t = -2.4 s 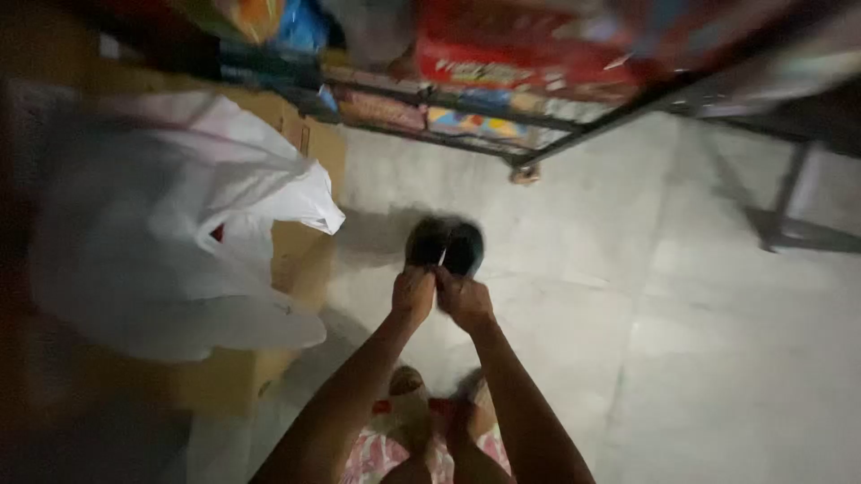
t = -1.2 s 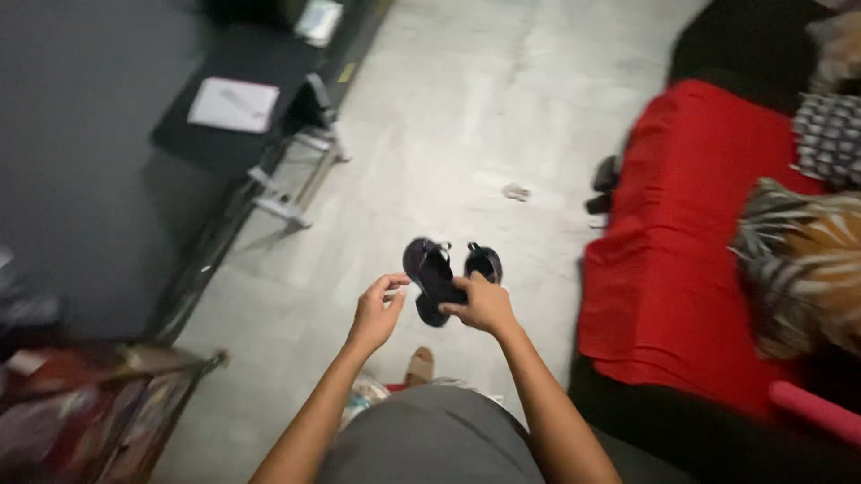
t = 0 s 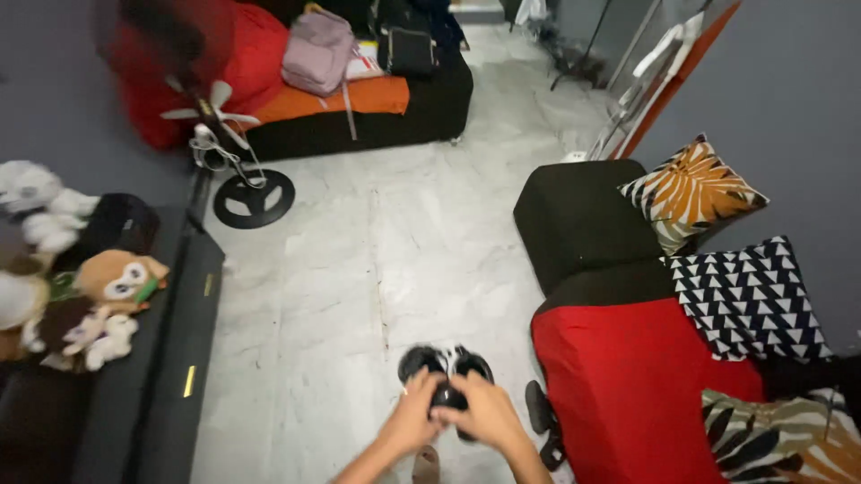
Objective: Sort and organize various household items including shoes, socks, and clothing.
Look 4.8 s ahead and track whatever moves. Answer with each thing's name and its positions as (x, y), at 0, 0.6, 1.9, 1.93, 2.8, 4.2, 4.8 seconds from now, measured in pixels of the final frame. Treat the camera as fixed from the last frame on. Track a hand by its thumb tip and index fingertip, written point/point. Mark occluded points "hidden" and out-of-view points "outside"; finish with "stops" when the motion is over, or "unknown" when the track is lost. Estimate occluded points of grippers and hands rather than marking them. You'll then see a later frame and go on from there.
pair of black shoes: (445, 376) (459, 152) outside outside outside (527, 69) (530, 67)
small black shoe with green trim: hidden hidden (563, 45) (563, 45) (563, 45) (561, 75) (557, 40)
left hand: (443, 416)/(442, 376) (455, 183)/(456, 160) (538, 9)/(539, 2) (539, 6)/(540, 0) outside (527, 67)/(530, 69) (528, 65)/(532, 65)
right hand: (436, 417)/(448, 383) (450, 172)/(459, 164) outside/(542, 2) outside/(543, 1) outside (553, 77)/(556, 79) (558, 43)/(559, 42)

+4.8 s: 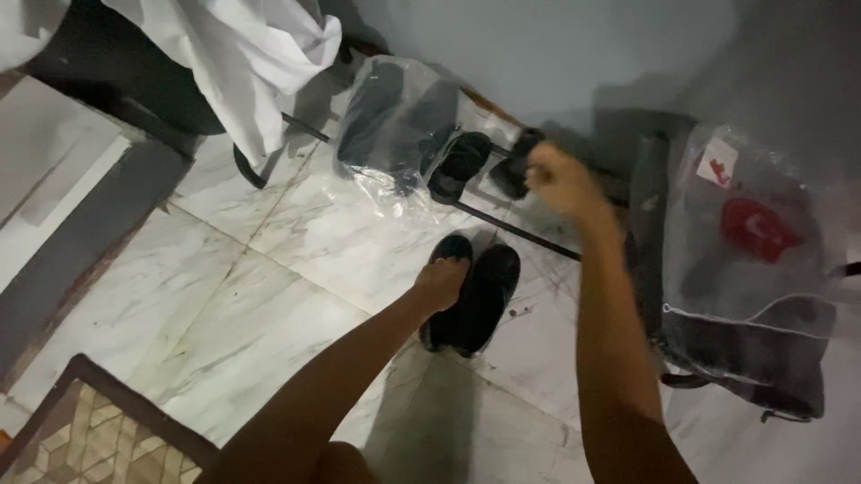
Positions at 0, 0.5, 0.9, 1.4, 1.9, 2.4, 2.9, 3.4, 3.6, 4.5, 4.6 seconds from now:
pair of black shoes: (471, 292) (472, 293) (471, 283) (556, 203) (569, 185) (578, 220) stops
small black shoe with green trim: (518, 164) (504, 177) stops
white garment: (235, 56) (235, 56) (235, 56) (235, 56) (235, 56) (235, 56) (235, 56) (174, 45) (195, 80) outside outside
left hand: (453, 285)/(462, 266) (461, 292)/(462, 271) (444, 309)/(439, 292) (542, 221)/(527, 187) (515, 248)/(506, 219) (285, 309)/(291, 231) outside outside (109, 80)/(9, 94) outside (75, 10)/(46, 26)
right hand: (532, 175)/(530, 167) (495, 226)/(499, 208) (451, 301)/(473, 304) (577, 230)/(585, 231) (547, 195)/(574, 183) (342, 325)/(350, 298) outside (151, 11)/outside (192, 50)/(258, 30) outside (133, 22)/outside

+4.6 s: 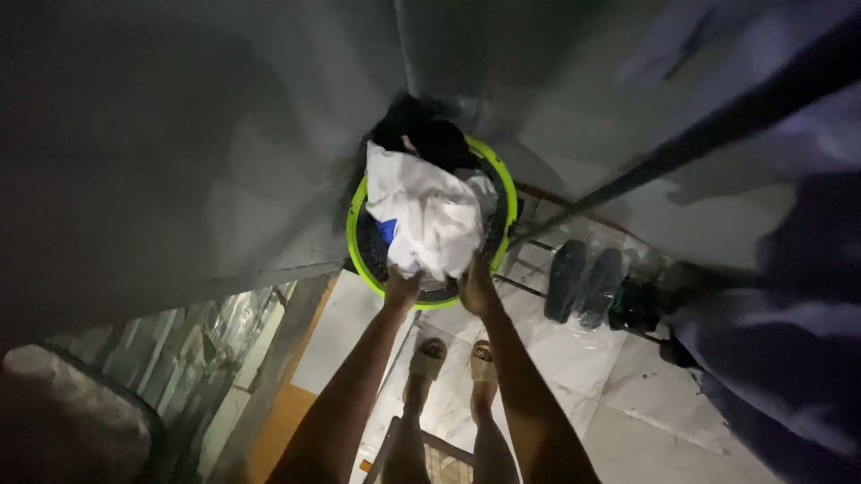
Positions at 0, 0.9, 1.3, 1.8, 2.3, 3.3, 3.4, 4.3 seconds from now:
white garment: (430, 215) (521, 324) hidden hidden hidden hidden hidden hidden
left hand: (424, 270)/(389, 264) outside outside outside outside outside outside outside
right hand: (458, 275)/(475, 249) outside outside outside outside outside outside outside

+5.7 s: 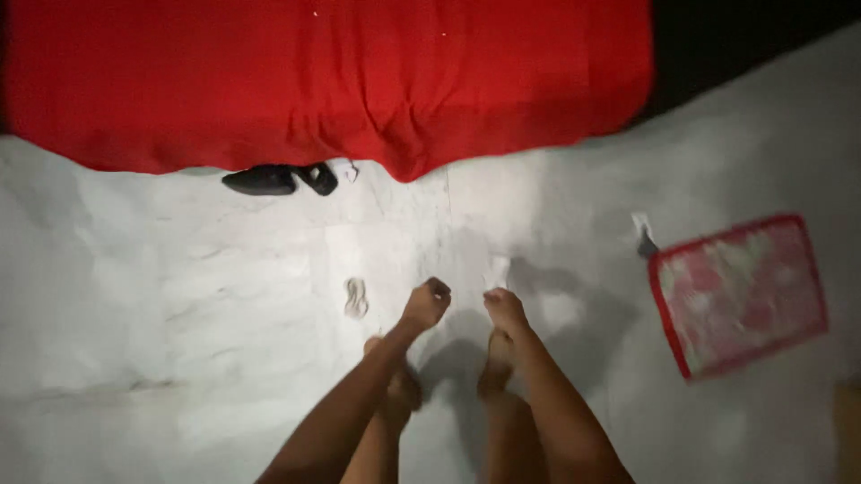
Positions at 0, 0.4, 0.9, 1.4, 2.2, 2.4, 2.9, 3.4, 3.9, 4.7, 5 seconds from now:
plain white sock: (499, 273) (485, 286) (495, 267) (470, 260) (347, 273) (338, 286) (339, 290) (343, 296) (299, 320) (303, 285) (268, 326)
white sock with dark gray toe: (644, 235) (644, 235) (644, 235) (517, 242) (350, 293) hidden hidden hidden hidden hidden hidden
white sock with black toe and heel: (350, 171) (350, 171) (350, 171) (350, 171) (350, 171) (350, 171) (330, 204) (321, 285) (289, 308) (294, 277) (262, 315)
beige sock: (355, 297) (355, 297) (355, 297) (355, 297) (355, 297) (355, 297) (355, 297) (355, 297) (336, 291) (302, 280) (277, 314)
left hand: (447, 298)/(445, 293) (464, 280)/(459, 272) (487, 256)/(486, 250) (459, 251)/(455, 251) (350, 271)/(339, 253) (335, 280)/(330, 273) (331, 280)/(325, 277) (312, 281)/(329, 276) (282, 310)/(281, 304) (289, 279)/(290, 272) (240, 322)/(247, 309)
right hand: (484, 302)/(483, 297) (486, 273)/(491, 251) (567, 241)/(572, 236) (523, 251)/(527, 246) (351, 262)/(342, 255) (354, 222)/(343, 218) (344, 234)/(335, 227) (337, 302)/(331, 300) (341, 302)/(340, 299) (328, 247)/(328, 259) (290, 284)/(283, 302)

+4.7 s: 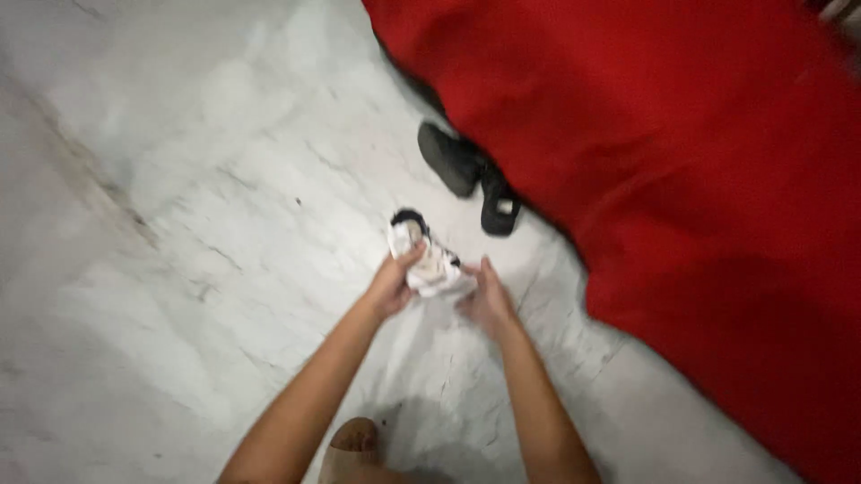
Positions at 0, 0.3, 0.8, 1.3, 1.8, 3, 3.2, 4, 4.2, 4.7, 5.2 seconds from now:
plain white sock: (428, 266) (425, 277) hidden hidden hidden outside outside outside outside outside hidden
white sock with black toe and heel: (421, 247) (407, 242) hidden hidden hidden outside outside outside outside outside hidden
left hand: (422, 243)/(426, 239) (410, 230)/(419, 225) unknown
right hand: (483, 259)/(458, 268) (504, 260)/(445, 265) unknown

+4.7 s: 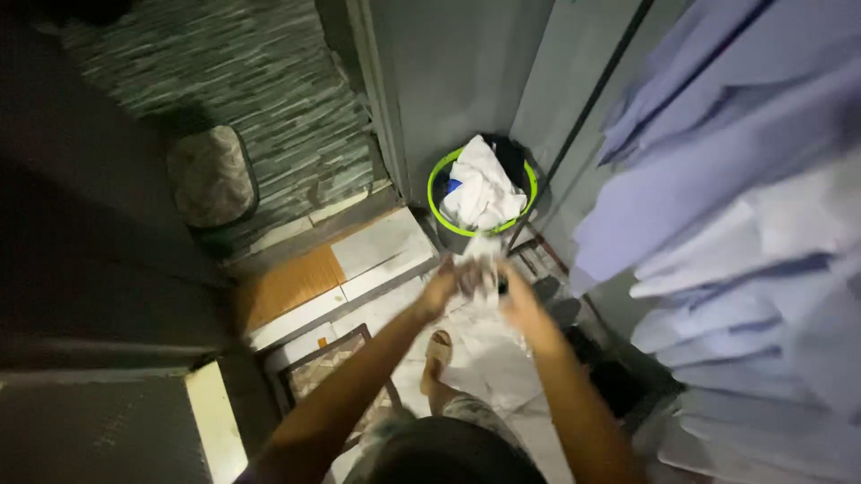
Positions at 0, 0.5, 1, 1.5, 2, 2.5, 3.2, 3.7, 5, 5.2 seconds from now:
left hand: (468, 269)/(465, 257) (459, 254)/(465, 255) (523, 370)/(523, 374) outside outside outside unknown
right hand: (493, 271)/(489, 254) (507, 250)/(505, 251) (547, 403)/(536, 390) outside outside outside unknown

